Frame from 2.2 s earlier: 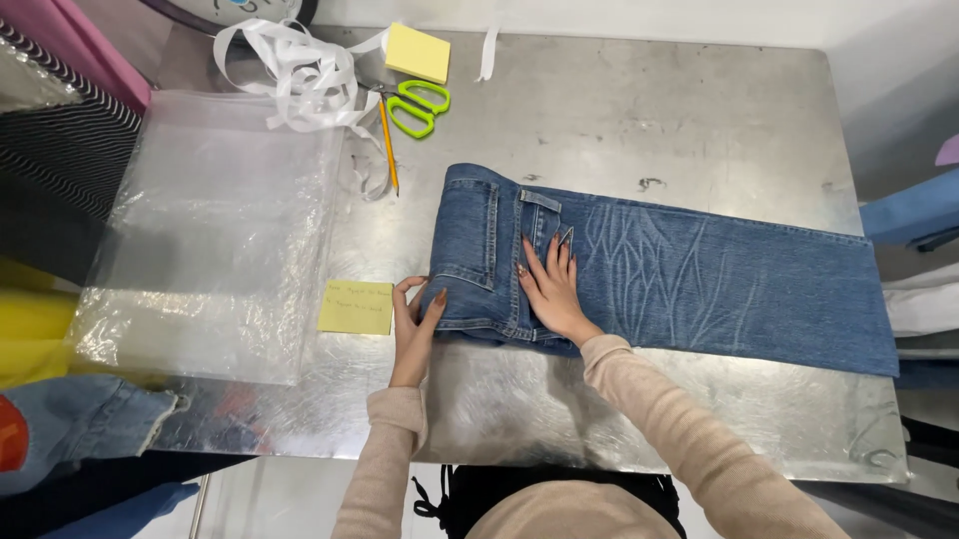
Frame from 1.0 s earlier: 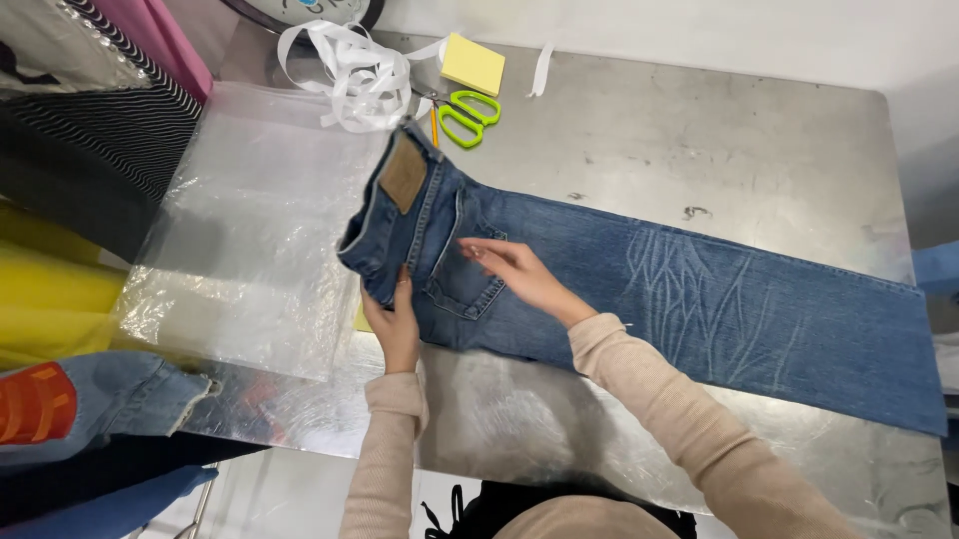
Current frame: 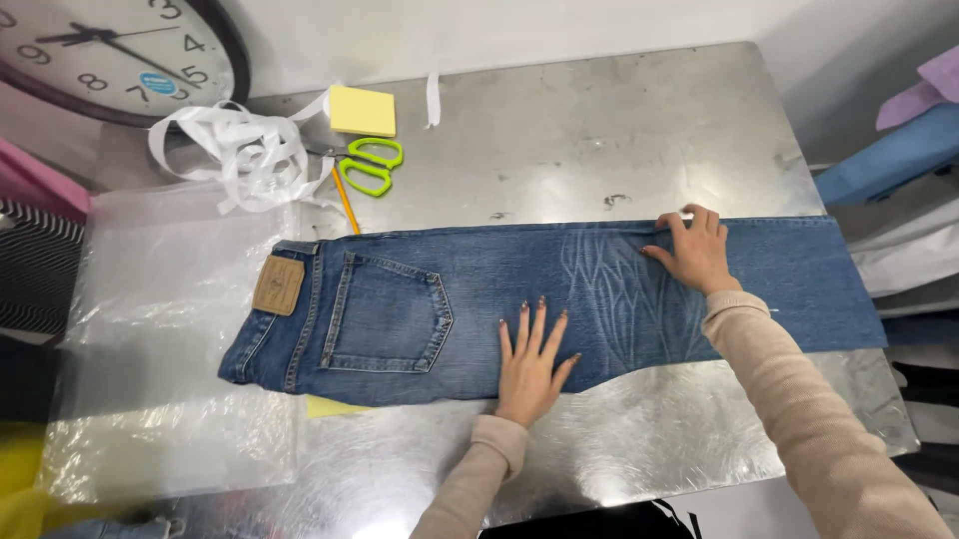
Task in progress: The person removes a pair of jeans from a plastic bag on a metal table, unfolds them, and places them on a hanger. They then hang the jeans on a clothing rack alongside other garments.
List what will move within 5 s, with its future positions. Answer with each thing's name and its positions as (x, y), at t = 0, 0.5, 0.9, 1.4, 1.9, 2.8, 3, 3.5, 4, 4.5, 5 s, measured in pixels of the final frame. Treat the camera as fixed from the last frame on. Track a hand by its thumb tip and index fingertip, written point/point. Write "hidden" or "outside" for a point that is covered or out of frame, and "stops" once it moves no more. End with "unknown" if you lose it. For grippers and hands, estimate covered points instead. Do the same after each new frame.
blue jeans with tan patch: (539, 307) (539, 304) (553, 307) (584, 346) (507, 357) (484, 327) (476, 319) (439, 346) (416, 377) (495, 409) (743, 482)
left hand: (577, 359)/(567, 313) (593, 365)/(587, 323) (608, 340)/(573, 317) (600, 363)/(574, 359) (478, 504)/(472, 486) (409, 272)/(381, 275) (425, 255)/(386, 267) (332, 370)/(315, 348) (286, 484)/(287, 471) outside outside
right hand: (644, 249)/(664, 224) (712, 262)/(730, 237) (770, 299)/(757, 273) (750, 535)/(704, 481) (676, 529)/(652, 511) (488, 304)/(473, 298) (454, 264)/(441, 255) (372, 282)/(369, 220) (366, 280)/(373, 270) (601, 232)/(592, 221) (932, 359)/(877, 315)

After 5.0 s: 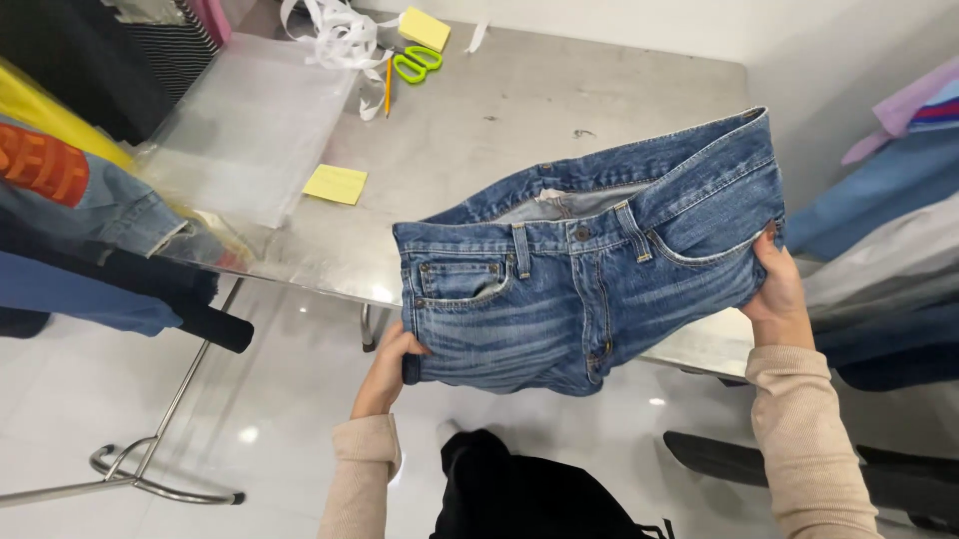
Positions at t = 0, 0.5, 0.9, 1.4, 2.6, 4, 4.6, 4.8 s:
blue jeans with tan patch: (592, 292) (633, 407) outside outside outside outside outside outside
left hand: (421, 347)/(423, 341) (460, 366)/(467, 343) (418, 432)/(420, 410) (420, 408)/(422, 415) (580, 405)/(581, 394) outside outside outside
right hand: (760, 231)/(739, 208) (857, 366)/(851, 341) outside outside outside outside outside outside

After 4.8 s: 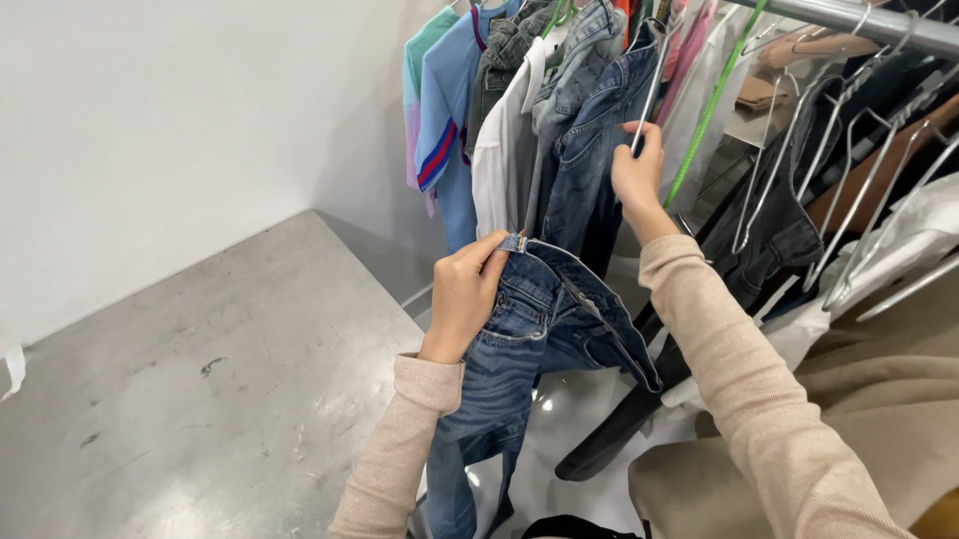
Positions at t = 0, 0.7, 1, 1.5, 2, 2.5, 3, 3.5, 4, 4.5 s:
blue jeans with tan patch: (521, 341) (545, 472) outside outside outside outside outside outside outside outside
silver wire hanger: (653, 82) (669, 290) outside outside outside outside outside outside outside outside
left hand: (504, 247)/(510, 234) (520, 390)/(536, 382) (507, 516)/(533, 519) outside outside outside outside outside outside outside
right hand: (626, 154)/(629, 130) (694, 335)/(668, 311) (781, 513)/(727, 485) outside outside outside outside/(629, 538) outside outside outside

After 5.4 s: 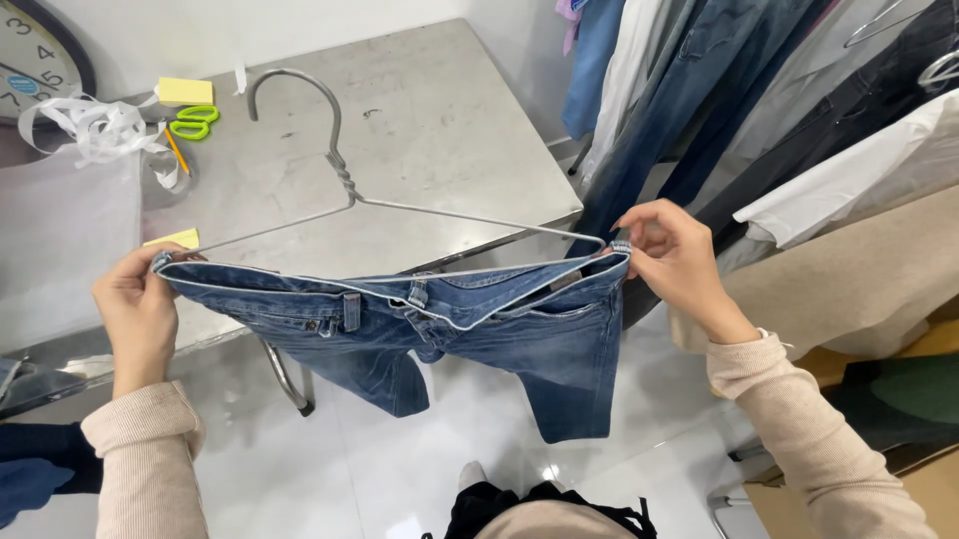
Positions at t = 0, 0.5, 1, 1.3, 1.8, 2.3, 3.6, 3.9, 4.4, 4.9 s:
blue jeans with tan patch: (435, 332) (432, 343) (455, 349) (480, 359) (502, 356) (515, 343) (569, 338) (580, 339) (673, 322) (654, 308)
silver wire hanger: (367, 237) (417, 239) (442, 239) (460, 237) (483, 236) (520, 207) (616, 213) (649, 221) (784, 185) (756, 128)
left hand: (171, 268)/(187, 255) (208, 257)/(229, 246) (244, 241)/(263, 239) (270, 236)/(287, 234) (291, 246)/(296, 227) (318, 192)/(338, 200) (438, 136)/(453, 144) (479, 129)/(499, 141) (621, 194)/(636, 184) (654, 221)/(653, 188)
right hand: (612, 247)/(621, 230) (638, 257)/(605, 251) (609, 250)/(580, 258) (629, 271)/(590, 263) (678, 277)/(660, 276) (717, 273)/(676, 256) (750, 289)/(722, 299) (816, 297)/(789, 333) (885, 306)/(853, 336) (760, 226)/(732, 253)

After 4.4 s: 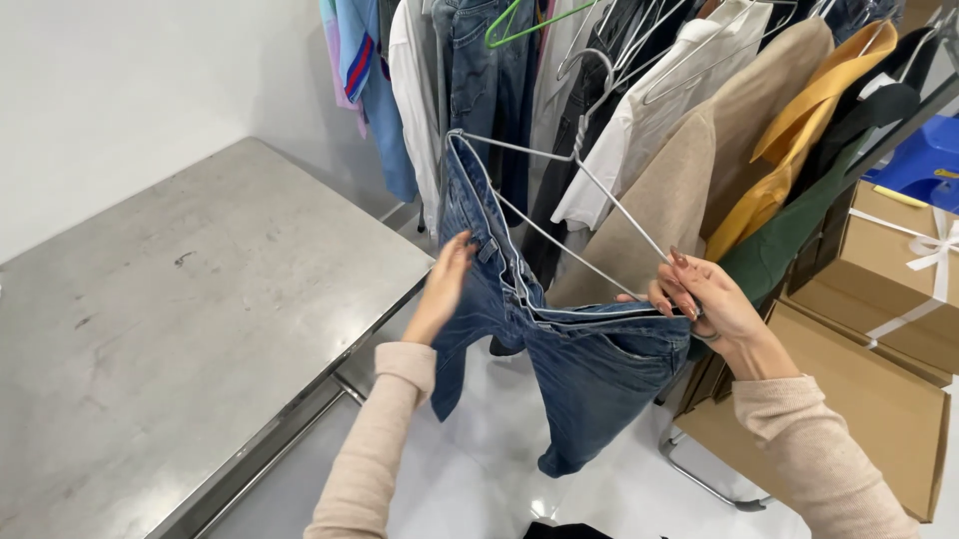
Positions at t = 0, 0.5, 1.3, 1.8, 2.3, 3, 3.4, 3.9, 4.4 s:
blue jeans with tan patch: (547, 337) (524, 329) (462, 207) (468, 166) (481, 84) (479, 90) (475, 93) (469, 78) (470, 86)
silver wire hanger: (566, 198) (529, 161) (473, 70) (497, 15) outside outside outside outside outside
left hand: (460, 246)/(469, 232) (495, 258)/(482, 231) (469, 151)/(486, 157) (477, 107)/(491, 114) (491, 19)/(503, 17) (495, 30)/(502, 31) (497, 37)/(493, 33) (504, 47)/(496, 17) (500, 54)/(491, 51)
right hand: (671, 257)/(665, 287) (570, 231)/(562, 258) (481, 135)/(470, 158) (488, 76)/(473, 96) outside/(513, 7) (527, 7)/(514, 23) (517, 12)/(505, 31) (503, 30)/(511, 8) (497, 26)/(495, 28)

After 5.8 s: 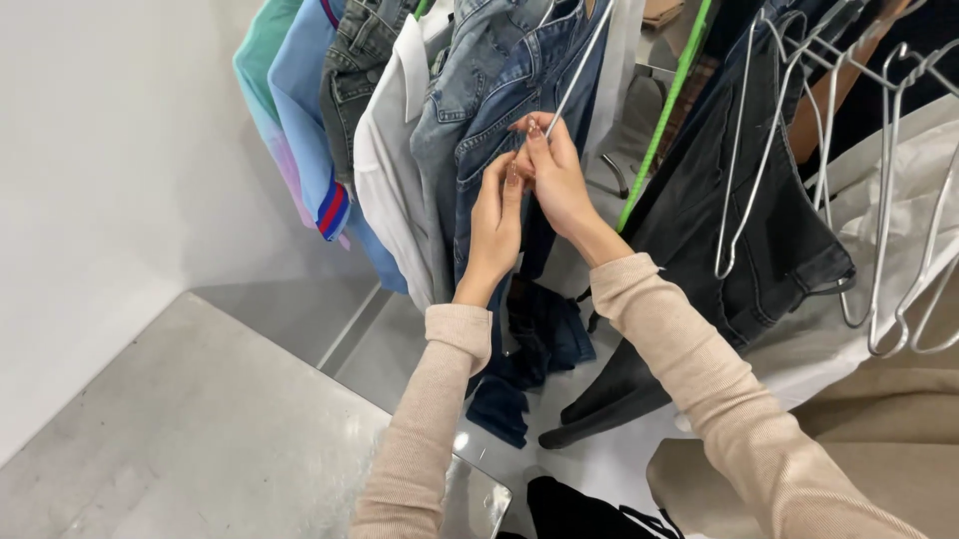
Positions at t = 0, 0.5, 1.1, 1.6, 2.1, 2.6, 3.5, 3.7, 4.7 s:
blue jeans with tan patch: (532, 344) (532, 344) (532, 344) (529, 348) (536, 371) (529, 431) (706, 368) (699, 359) (651, 394)
silver wire hanger: (581, 67) (589, 121) stops
left hand: (512, 171)/(513, 148) (511, 215)/(504, 193) (535, 387)/(532, 374) (505, 411)/(504, 402) (535, 403)/(512, 399) (572, 414)/(570, 408) (599, 423)/(593, 400) (572, 432)/(570, 433) (416, 381)/(410, 360)
right hand: (533, 125)/(519, 120) (554, 176)/(569, 147) (554, 360)/(562, 343) (509, 384)/(526, 357) (543, 386)/(538, 372) (543, 413)/(554, 367) (802, 235)/(794, 262) (826, 232)/(814, 249) (794, 278)/(794, 297)

